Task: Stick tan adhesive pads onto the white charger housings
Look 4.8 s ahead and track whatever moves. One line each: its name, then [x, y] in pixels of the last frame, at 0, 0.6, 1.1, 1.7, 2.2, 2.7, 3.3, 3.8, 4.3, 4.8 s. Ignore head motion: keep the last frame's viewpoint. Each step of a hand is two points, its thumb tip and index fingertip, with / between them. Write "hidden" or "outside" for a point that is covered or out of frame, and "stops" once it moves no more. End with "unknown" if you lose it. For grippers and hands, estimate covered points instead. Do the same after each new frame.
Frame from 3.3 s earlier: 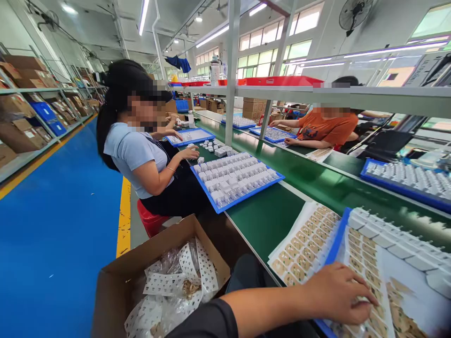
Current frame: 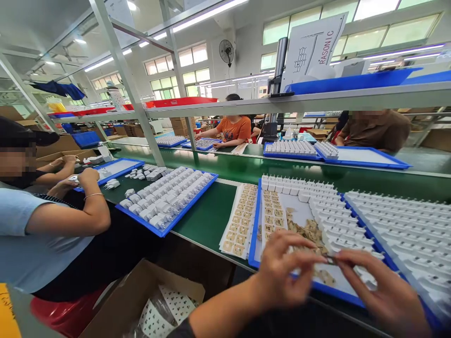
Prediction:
tan adhesive pad: [329, 260] [294, 229] [321, 264] [308, 272] [324, 276] [316, 268] [309, 262] [308, 256] [305, 255] [304, 255]
white charger housing: hidden hidden hidden hidden hidden [298, 243] [301, 252] stops
right hand: [340, 270]/[336, 262] [305, 231]/[297, 229] [326, 257]/[324, 256] [314, 269]/[313, 268] [327, 269]/[328, 270] [322, 263]/[322, 261] [315, 257]/[314, 256] [316, 253]/[320, 249] [312, 253]/[316, 247] [312, 254]/[315, 248]

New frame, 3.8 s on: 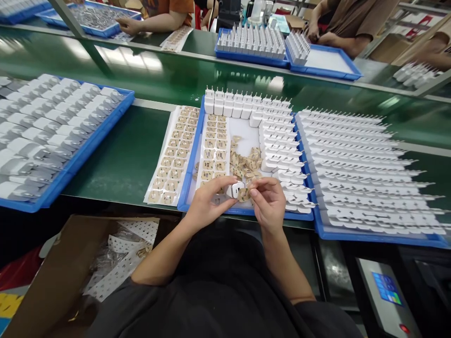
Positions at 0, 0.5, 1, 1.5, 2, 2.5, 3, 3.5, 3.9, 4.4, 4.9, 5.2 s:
tan adhesive pad: [242, 193] [240, 193] [238, 193] [237, 192] [235, 191] [231, 193] [232, 195] [233, 194] [230, 191] [242, 212] hidden hidden
white charger housing: [235, 190] [236, 192] [236, 192] [234, 191] [232, 191] [231, 190] [230, 192] [232, 193] [229, 188] [227, 184] [204, 183] [130, 166]
left hand: [236, 200]/[238, 182] [237, 201]/[239, 182] [237, 201]/[238, 183] [237, 201]/[239, 184] [235, 201]/[231, 186] [234, 198]/[231, 189] [232, 198]/[234, 191] [233, 198]/[234, 191] [232, 198]/[228, 186] [230, 194]/[223, 179] [210, 193]/[201, 173] [134, 168]/[125, 154]
right hand: [251, 189]/[257, 183] [248, 189]/[253, 183] [248, 190]/[252, 185] [245, 189]/[248, 184] [248, 186]/[250, 179] [239, 190]/[235, 183] [236, 188]/[233, 184] [238, 187]/[233, 185] [239, 186]/[238, 179] [251, 200]/[250, 200] [250, 181]/[247, 178] [249, 186]/[246, 182]

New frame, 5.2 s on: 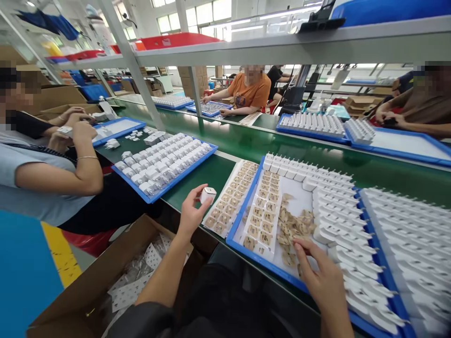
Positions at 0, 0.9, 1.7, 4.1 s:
left hand: [210, 198]/[207, 187] [179, 157]/[172, 153] [177, 156]/[171, 154] [223, 173]/[221, 166]
right hand: [297, 248]/[294, 243] [294, 249]/[290, 244] [296, 249]/[290, 244] [238, 263]/[230, 256]

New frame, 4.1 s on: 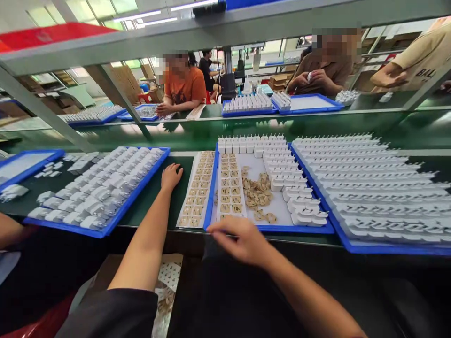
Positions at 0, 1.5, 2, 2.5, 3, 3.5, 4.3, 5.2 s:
white backing sheet of tan adhesive pads: [230, 186] [231, 182] [232, 182] [231, 181] [231, 181] [232, 182] [229, 171] [227, 169]
left hand: [184, 170]/[180, 164] [230, 206]/[239, 192] [229, 209]/[240, 191] [228, 210]/[240, 191] [229, 209]/[239, 188] [229, 208]/[239, 188] [234, 196]/[238, 194] [236, 194]/[236, 193]
right hand: [213, 235]/[205, 234] [234, 210]/[233, 207] [234, 209]/[232, 208] [237, 206]/[234, 206] [239, 204]/[234, 201] [236, 208]/[233, 202] [242, 196]/[240, 196] [245, 194]/[244, 195]

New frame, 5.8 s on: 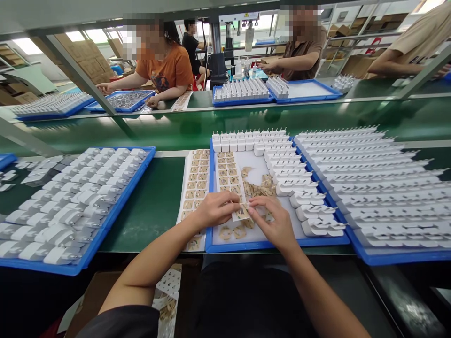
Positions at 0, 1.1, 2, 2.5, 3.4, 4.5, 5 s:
white backing sheet of tan adhesive pads: [230, 183] [232, 186] [238, 202] stops
tan adhesive pad: hidden [245, 205] [271, 229] [270, 232] [234, 181] stops
white charger housing: hidden hidden [297, 193] [294, 190] [230, 175] [229, 179] [229, 179]
left hand: [232, 206]/[239, 210] [236, 208]/[240, 209] [246, 211]/[247, 203] [290, 196]/[290, 189] [224, 177]/[229, 170] [235, 190]/[232, 174] [234, 189]/[232, 174]
right hand: [251, 209]/[250, 206] [249, 210]/[246, 210] [270, 232]/[268, 232] [273, 232]/[271, 234] [239, 175]/[241, 175] stops

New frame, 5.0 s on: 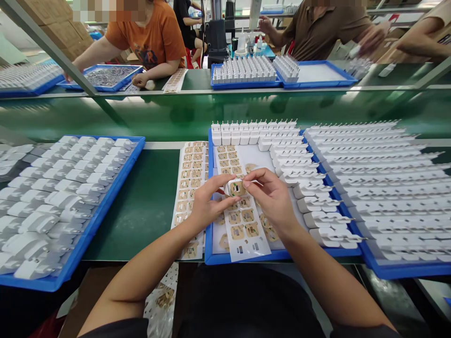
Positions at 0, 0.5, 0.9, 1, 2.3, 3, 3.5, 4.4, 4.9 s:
tan adhesive pad: [237, 189] [236, 189] [236, 189] [236, 190] [227, 182] [226, 190] [230, 180] [226, 186] hidden
white charger housing: [235, 188] [234, 187] [235, 188] [235, 188] [226, 184] [224, 191] [229, 183] [225, 188] [224, 194]
left hand: [239, 196]/[236, 177] [239, 197]/[236, 179] [240, 198]/[237, 179] [240, 198]/[237, 179] [233, 189]/[234, 170] [225, 177]/[238, 174] [230, 184]/[236, 165] [221, 180]/[231, 166] [224, 184]/[237, 172]
right hand: [245, 181]/[246, 182] [241, 184]/[244, 184] [242, 184]/[244, 184] [242, 183]/[245, 185] [236, 189]/[230, 174] [234, 193]/[226, 181] [238, 189]/[234, 175] [236, 192]/[229, 180] [232, 195]/[223, 185]

